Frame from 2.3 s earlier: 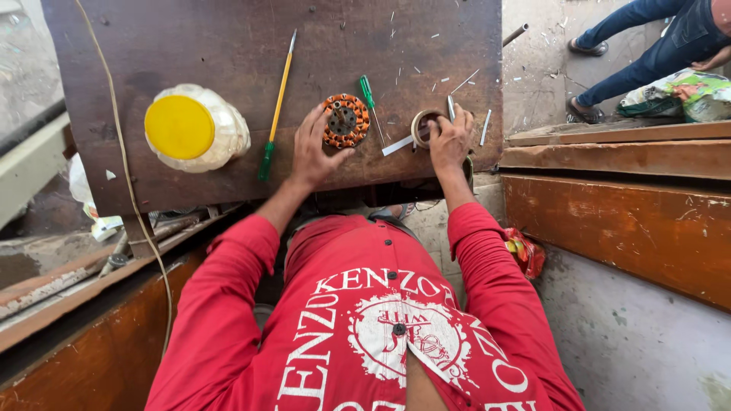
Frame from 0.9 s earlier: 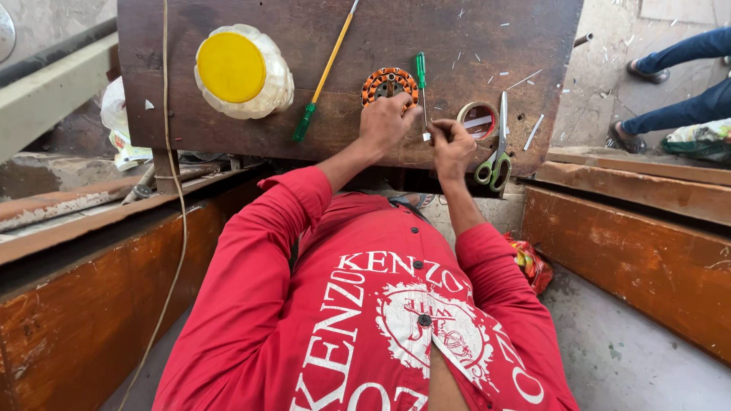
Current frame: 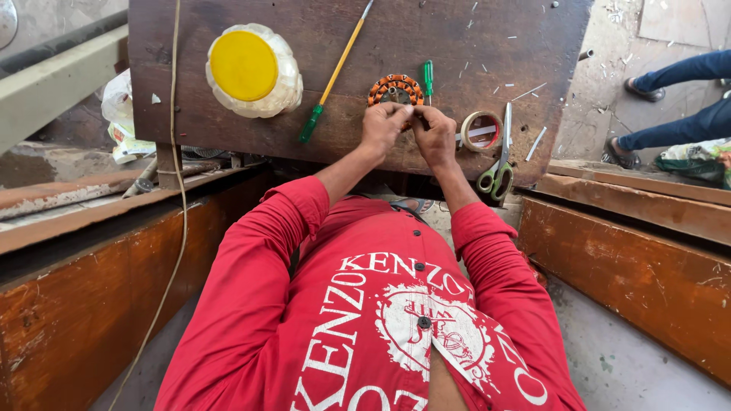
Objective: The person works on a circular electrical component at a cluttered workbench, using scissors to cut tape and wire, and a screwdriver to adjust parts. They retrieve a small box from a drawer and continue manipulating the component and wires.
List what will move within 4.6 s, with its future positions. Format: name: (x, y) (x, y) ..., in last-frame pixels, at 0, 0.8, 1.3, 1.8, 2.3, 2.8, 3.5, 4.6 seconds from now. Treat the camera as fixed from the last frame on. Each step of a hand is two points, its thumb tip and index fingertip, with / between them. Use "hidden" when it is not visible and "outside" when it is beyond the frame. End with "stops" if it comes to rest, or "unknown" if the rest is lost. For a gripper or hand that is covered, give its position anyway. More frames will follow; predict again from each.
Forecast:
left hand: (409, 106)/(411, 110) (389, 141)/(395, 85) (387, 138)/(395, 85) (385, 140)/(396, 87) (387, 140)/(397, 87) (390, 147)/(392, 117) (388, 162)/(397, 142) (393, 149)/(406, 132)
right hand: (412, 114)/(414, 106) (420, 125)/(423, 120) (414, 124)/(418, 118) (417, 144)/(417, 120) (420, 151)/(417, 120) (406, 139)/(409, 131) (398, 142)/(397, 131) (399, 147)/(399, 138)

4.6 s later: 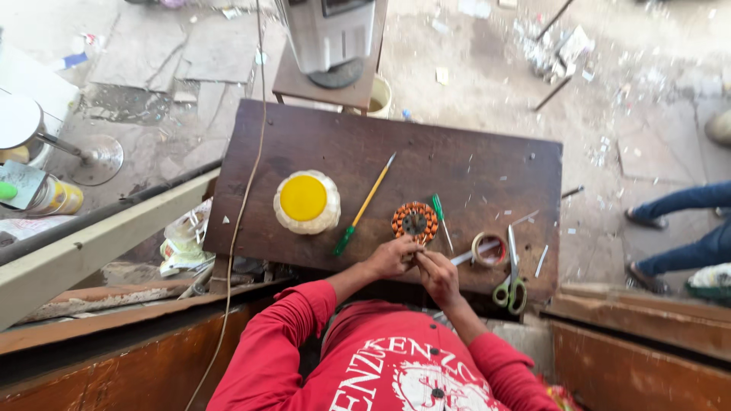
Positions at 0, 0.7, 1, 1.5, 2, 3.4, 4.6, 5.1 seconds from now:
left hand: (414, 262)/(424, 248) (415, 249)/(418, 244) (419, 251)/(420, 244) (418, 259)/(420, 249) (417, 246)/(420, 243) (410, 261)/(415, 241) (368, 337)/(372, 323) (339, 407)/(332, 395)
right hand: (418, 260)/(419, 253) (424, 255)/(426, 253) (435, 248)/(440, 245) (420, 252)/(419, 242) (433, 249)/(432, 241) (429, 263)/(435, 255) (448, 362)/(457, 374) (464, 322)/(472, 323)

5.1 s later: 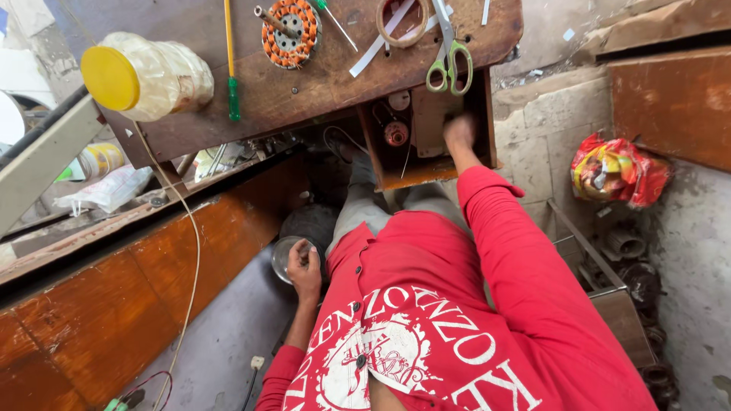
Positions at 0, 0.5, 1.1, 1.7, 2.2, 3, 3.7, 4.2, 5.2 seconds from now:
wooden drawer: (427, 131) (427, 131) (426, 131) (428, 147) (417, 163) (374, 147) stops
small green and white matchbox: hidden hidden hidden hidden hidden hidden (406, 140) (374, 134) (338, 94)
left hand: (312, 248)/(304, 241) (315, 239)/(309, 231) (319, 251)/(312, 247) (310, 236)/(306, 231) (333, 253)/(328, 249) (339, 268)/(336, 267) (291, 199)/(289, 197) (320, 180)/(318, 172) (325, 87)/(335, 92)
right hand: (441, 121)/(454, 117) (441, 117)/(460, 107) (426, 187)/(428, 170) (442, 205)/(440, 203) (415, 203)/(420, 187) (397, 89)/(412, 79) (395, 134)/(400, 121) (371, 130)/(372, 118) (341, 109)/(339, 93)

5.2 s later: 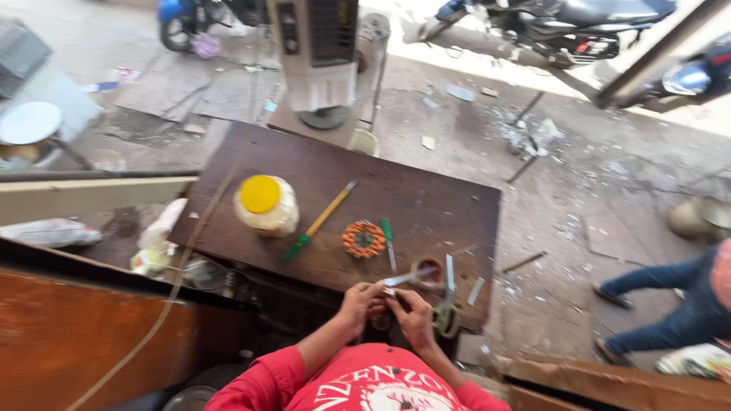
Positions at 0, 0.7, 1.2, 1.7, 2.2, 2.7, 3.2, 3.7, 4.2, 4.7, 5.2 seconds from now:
small green and white matchbox: (388, 292) (364, 287) (367, 281) (375, 291) (373, 294) (369, 291) (350, 283) (324, 274) (319, 274) (306, 264) (302, 268)
left hand: (381, 284)/(382, 291) (362, 279)/(363, 281) (362, 277)/(363, 276) (371, 290)/(370, 285) (369, 294)/(367, 287) (366, 289)/(365, 283) (347, 284)/(345, 277) (320, 275)/(319, 270) (316, 277)/(314, 270) (298, 267)/(295, 260) (299, 271)/(295, 264)
right hand: (389, 302)/(392, 292) (358, 299)/(370, 286) (366, 298)/(379, 287) (381, 303)/(388, 298) (377, 307)/(384, 302) (371, 306)/(378, 300) (355, 298)/(364, 294) (331, 286)/(338, 282) (324, 287)/(333, 284) (316, 272)/(318, 256) (311, 282)/(313, 274)

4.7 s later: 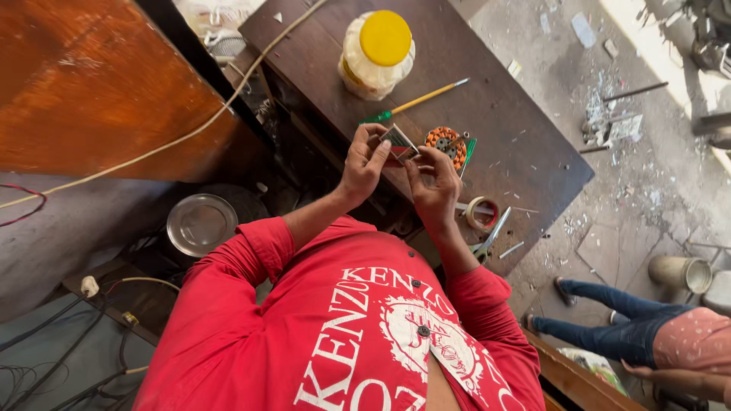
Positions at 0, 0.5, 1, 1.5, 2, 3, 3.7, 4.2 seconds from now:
small green and white matchbox: (400, 144) (395, 145) (383, 143) (362, 170) outside outside (380, 214) (416, 192)
matchstick: hidden hidden (401, 160) hidden hidden hidden hidden (421, 208)
left hand: (386, 141)/(387, 132) (389, 147)/(389, 137) (370, 136)/(373, 122) (358, 152)/(361, 150) outside outside (382, 215)/(382, 198) (418, 196)/(423, 185)
right hand: (408, 158)/(421, 143) (397, 165)/(403, 158) (402, 161)/(406, 160) (384, 166)/(372, 151) (364, 179)/(353, 171) (374, 180)/(361, 168) (447, 226)/(446, 219) (421, 214)/(425, 209)

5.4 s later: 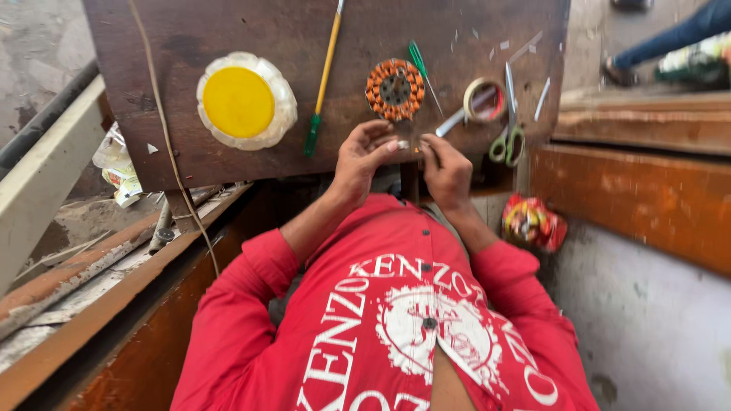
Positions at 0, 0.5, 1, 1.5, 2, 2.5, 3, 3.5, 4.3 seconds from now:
small green and white matchbox: (396, 145) (358, 109) stops
matchstick: (418, 150) (421, 117) (413, 116) stops
left hand: (393, 146)/(387, 125) (395, 101)/(397, 88) (402, 84)/(428, 100) (404, 84)/(427, 104) (401, 80)/(427, 100) (400, 74)/(427, 98) stops
right hand: (427, 142)/(431, 131) (428, 115)/(427, 109) (424, 116)/(423, 107) (422, 116)/(420, 108) (425, 116)/(424, 106) (424, 118)/(424, 109) stops

